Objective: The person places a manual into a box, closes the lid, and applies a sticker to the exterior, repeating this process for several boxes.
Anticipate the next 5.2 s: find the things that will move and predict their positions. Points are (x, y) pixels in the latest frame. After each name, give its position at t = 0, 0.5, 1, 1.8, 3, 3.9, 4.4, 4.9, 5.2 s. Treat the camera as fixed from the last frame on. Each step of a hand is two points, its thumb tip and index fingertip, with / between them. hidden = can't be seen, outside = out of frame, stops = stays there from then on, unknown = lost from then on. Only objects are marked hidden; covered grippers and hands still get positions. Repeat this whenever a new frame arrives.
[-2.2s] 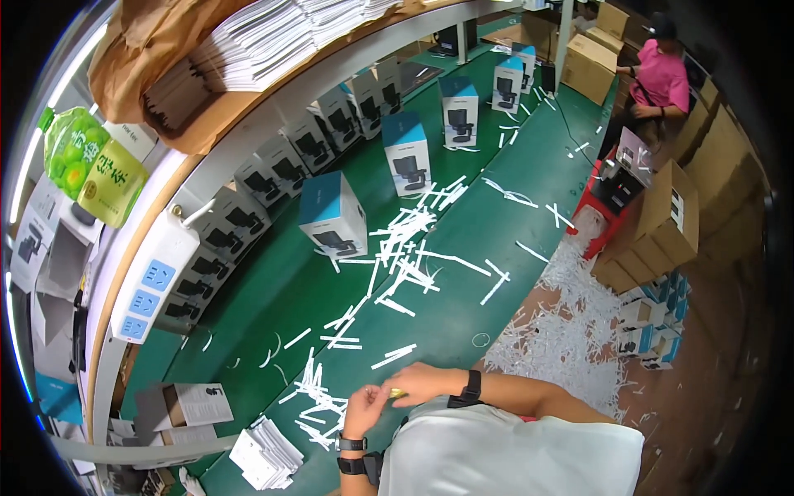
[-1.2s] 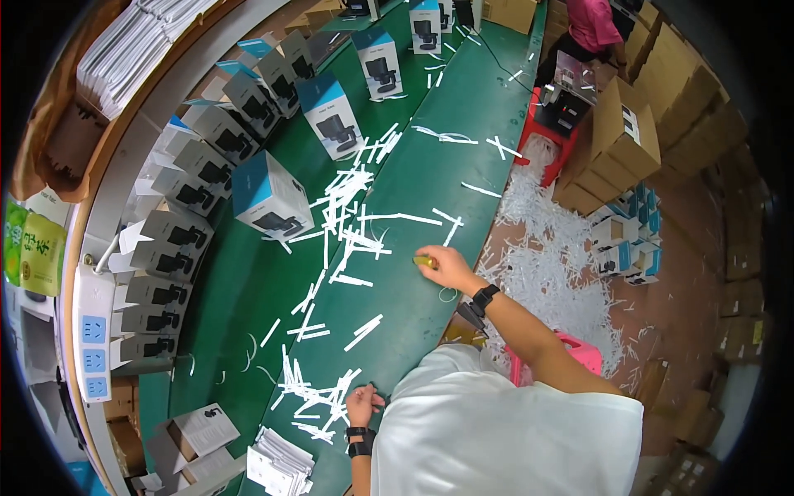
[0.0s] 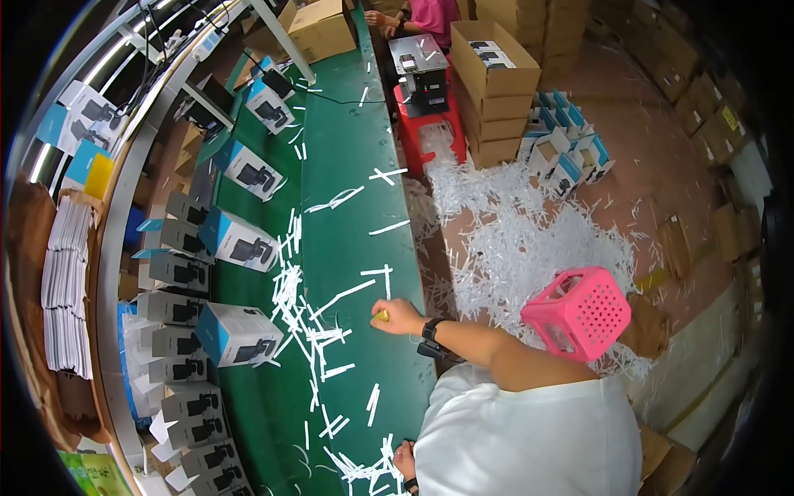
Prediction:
small yellow utility knife: (381, 316) (384, 316) (386, 316) (386, 313) (389, 310) (391, 310) (388, 311) (386, 315) (415, 298)
left hand: (405, 442)/(413, 444) (406, 441)/(416, 444) (410, 441)/(419, 444) (398, 446)/(421, 444) (415, 448)/(415, 440) (420, 450)/(414, 440) (406, 448)/(423, 449) (418, 451)/(432, 449) (344, 492)/(333, 492)
right hand: (373, 322)/(377, 314) (376, 322)/(379, 315) (379, 319)/(382, 312) (380, 316)/(384, 311) (383, 314)/(387, 309) (383, 312)/(387, 309) (382, 314)/(385, 309) (383, 320)/(383, 312) (420, 292)/(411, 289)

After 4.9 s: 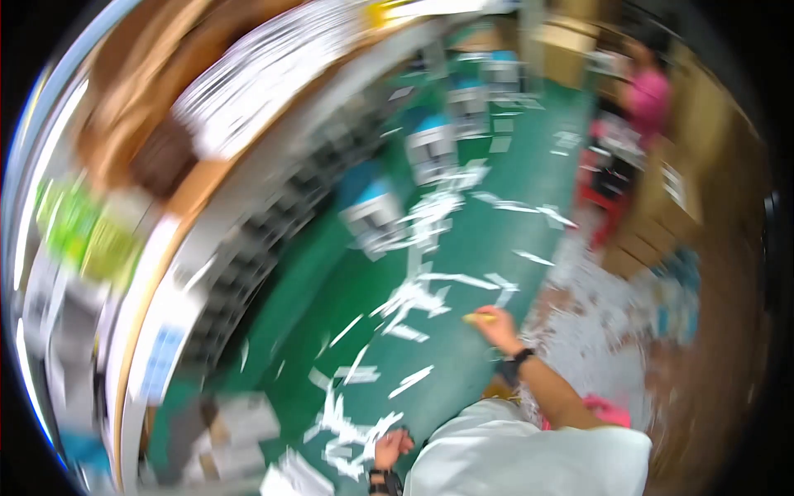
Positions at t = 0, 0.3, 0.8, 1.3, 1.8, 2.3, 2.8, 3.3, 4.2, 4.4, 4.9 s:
small yellow utility knife: (479, 317) (506, 322) (482, 336) hidden hidden hidden hidden hidden hidden (380, 385) (376, 375)
white product box with blue lid: (236, 419) (236, 419) (249, 398) (339, 381) (355, 372) (370, 382) (361, 391) (356, 395) (332, 414) (341, 402) (341, 402)
white folded paper manual: hidden hidden hidden hidden hidden (303, 486) (291, 478) (301, 467) hidden hidden hidden
left hand: (399, 431)/(408, 437) (320, 416)/(309, 408) (242, 408)/(234, 416) (365, 409)/(358, 397) (361, 457)/(358, 453) (313, 486)/(295, 475) (306, 494)/(310, 495) (325, 470)/(290, 474) (378, 437)/(345, 417) (383, 426)/(361, 407) (383, 426)/(362, 407)
right hand: (475, 319)/(478, 313) (513, 323)/(509, 315) (477, 340)/(481, 339) (463, 371)/(461, 362) (388, 383)/(390, 355) (399, 383)/(404, 366) (392, 391)/(392, 376) (387, 393)/(388, 375) (376, 426)/(370, 420) (374, 388)/(371, 382) (371, 378)/(371, 372)

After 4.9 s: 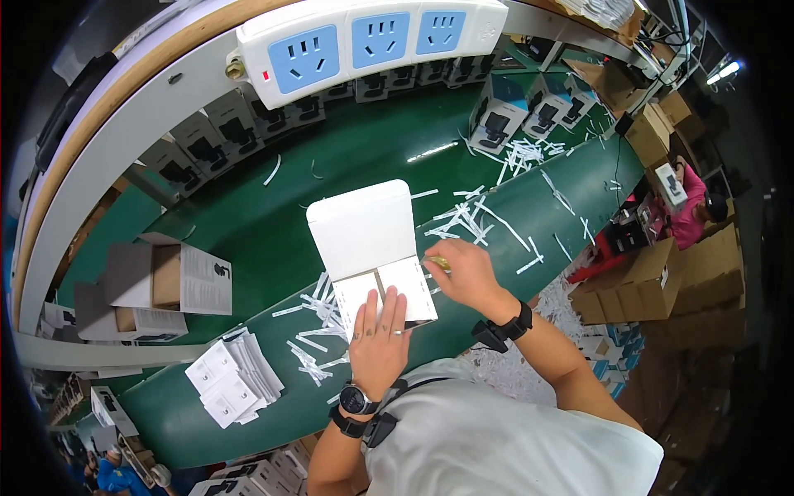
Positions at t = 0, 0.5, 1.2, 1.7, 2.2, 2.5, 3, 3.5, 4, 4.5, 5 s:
small yellow utility knife: (438, 262) (440, 265) (386, 287) (341, 305) hidden hidden hidden (396, 328) (391, 316) (394, 320) hidden
white product box with blue lid: (378, 280) (381, 281) (372, 283) (367, 282) (369, 311) (372, 299) (364, 315) (377, 305) stops
white adhesive backing strips: hidden (424, 266) (364, 279) (373, 283) (382, 287) (363, 323) (354, 346) (369, 339) (371, 336) stops
left hand: (404, 334)/(402, 297) (405, 333)/(402, 296) (407, 331)/(401, 308) (397, 340)/(391, 326) (387, 342)/(383, 312) (358, 331)/(358, 320) (361, 347)/(361, 338) (386, 349)/(383, 337) stops
right hand: (429, 264)/(434, 257) (432, 266)/(435, 260) (373, 288)/(380, 282) (327, 316)/(336, 299) (377, 292)/(382, 299) (370, 315)/(376, 299) (365, 336)/(369, 328) (390, 347)/(386, 329) (387, 332)/(383, 315) stops

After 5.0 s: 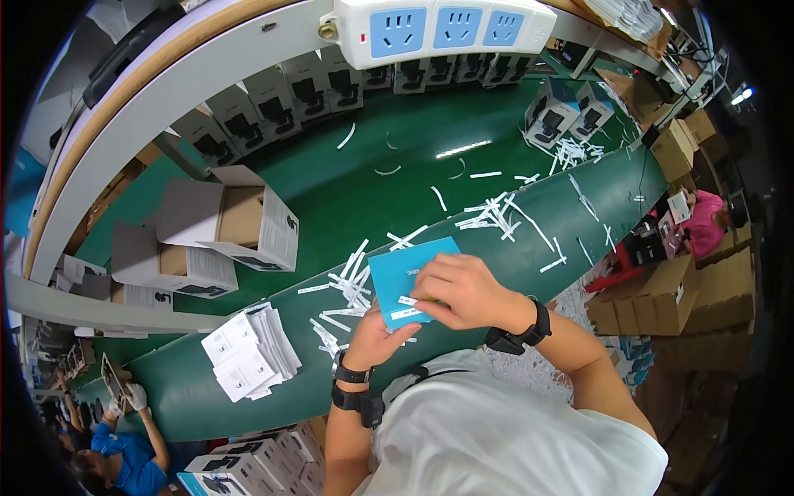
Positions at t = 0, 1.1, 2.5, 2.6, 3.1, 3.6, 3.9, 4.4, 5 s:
small yellow utility knife: hidden (477, 300) hidden hidden hidden hidden (488, 310) (475, 309) (454, 307)
white product box with blue lid: (414, 280) (412, 272) (421, 255) (434, 199) (454, 141) stops
white product box with blue lid: (244, 222) (244, 222) (244, 222) (244, 222) (351, 239) (379, 285) (381, 283) (364, 291) (366, 297)
white folded paper manual: hidden hidden hidden hidden (237, 376) (241, 373) (234, 367) (203, 407) (319, 386)
left hand: (416, 331)/(418, 314) (404, 314)/(404, 302) (398, 278)/(384, 228) (338, 216)/(316, 200) (390, 286)/(389, 265) (256, 384)/(244, 360) (252, 374)/(249, 366) (214, 395)/(182, 414) (328, 384)/(311, 376)
right hand: (422, 306)/(423, 297) (459, 296)/(459, 282) (445, 285)/(435, 223) (447, 224)/(460, 170) (443, 271)/(439, 214) (433, 280)/(440, 290) (475, 291)/(472, 275) (402, 306)/(411, 274) (427, 321)/(422, 296)

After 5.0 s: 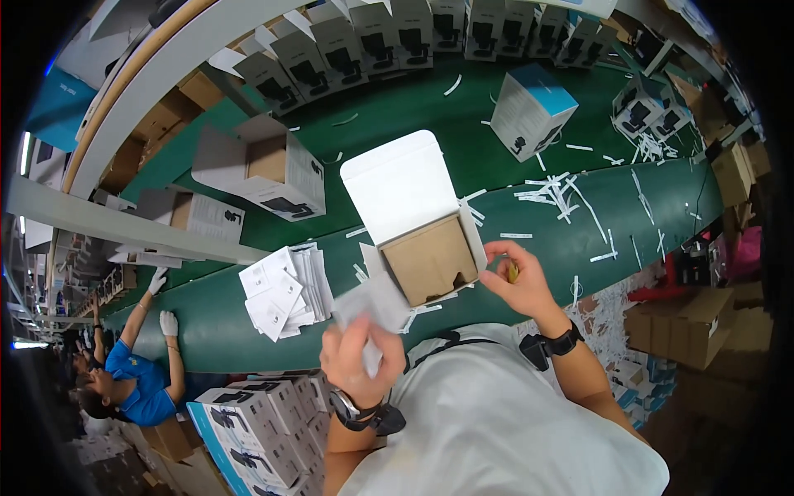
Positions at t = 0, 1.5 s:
small yellow utility knife: (511, 272) (461, 244)
white product box with blue lid: (424, 248) (402, 253)
left hand: (374, 324)/(360, 309) (416, 308)/(416, 277)
right hand: (483, 281)/(481, 254) (451, 240)/(455, 233)

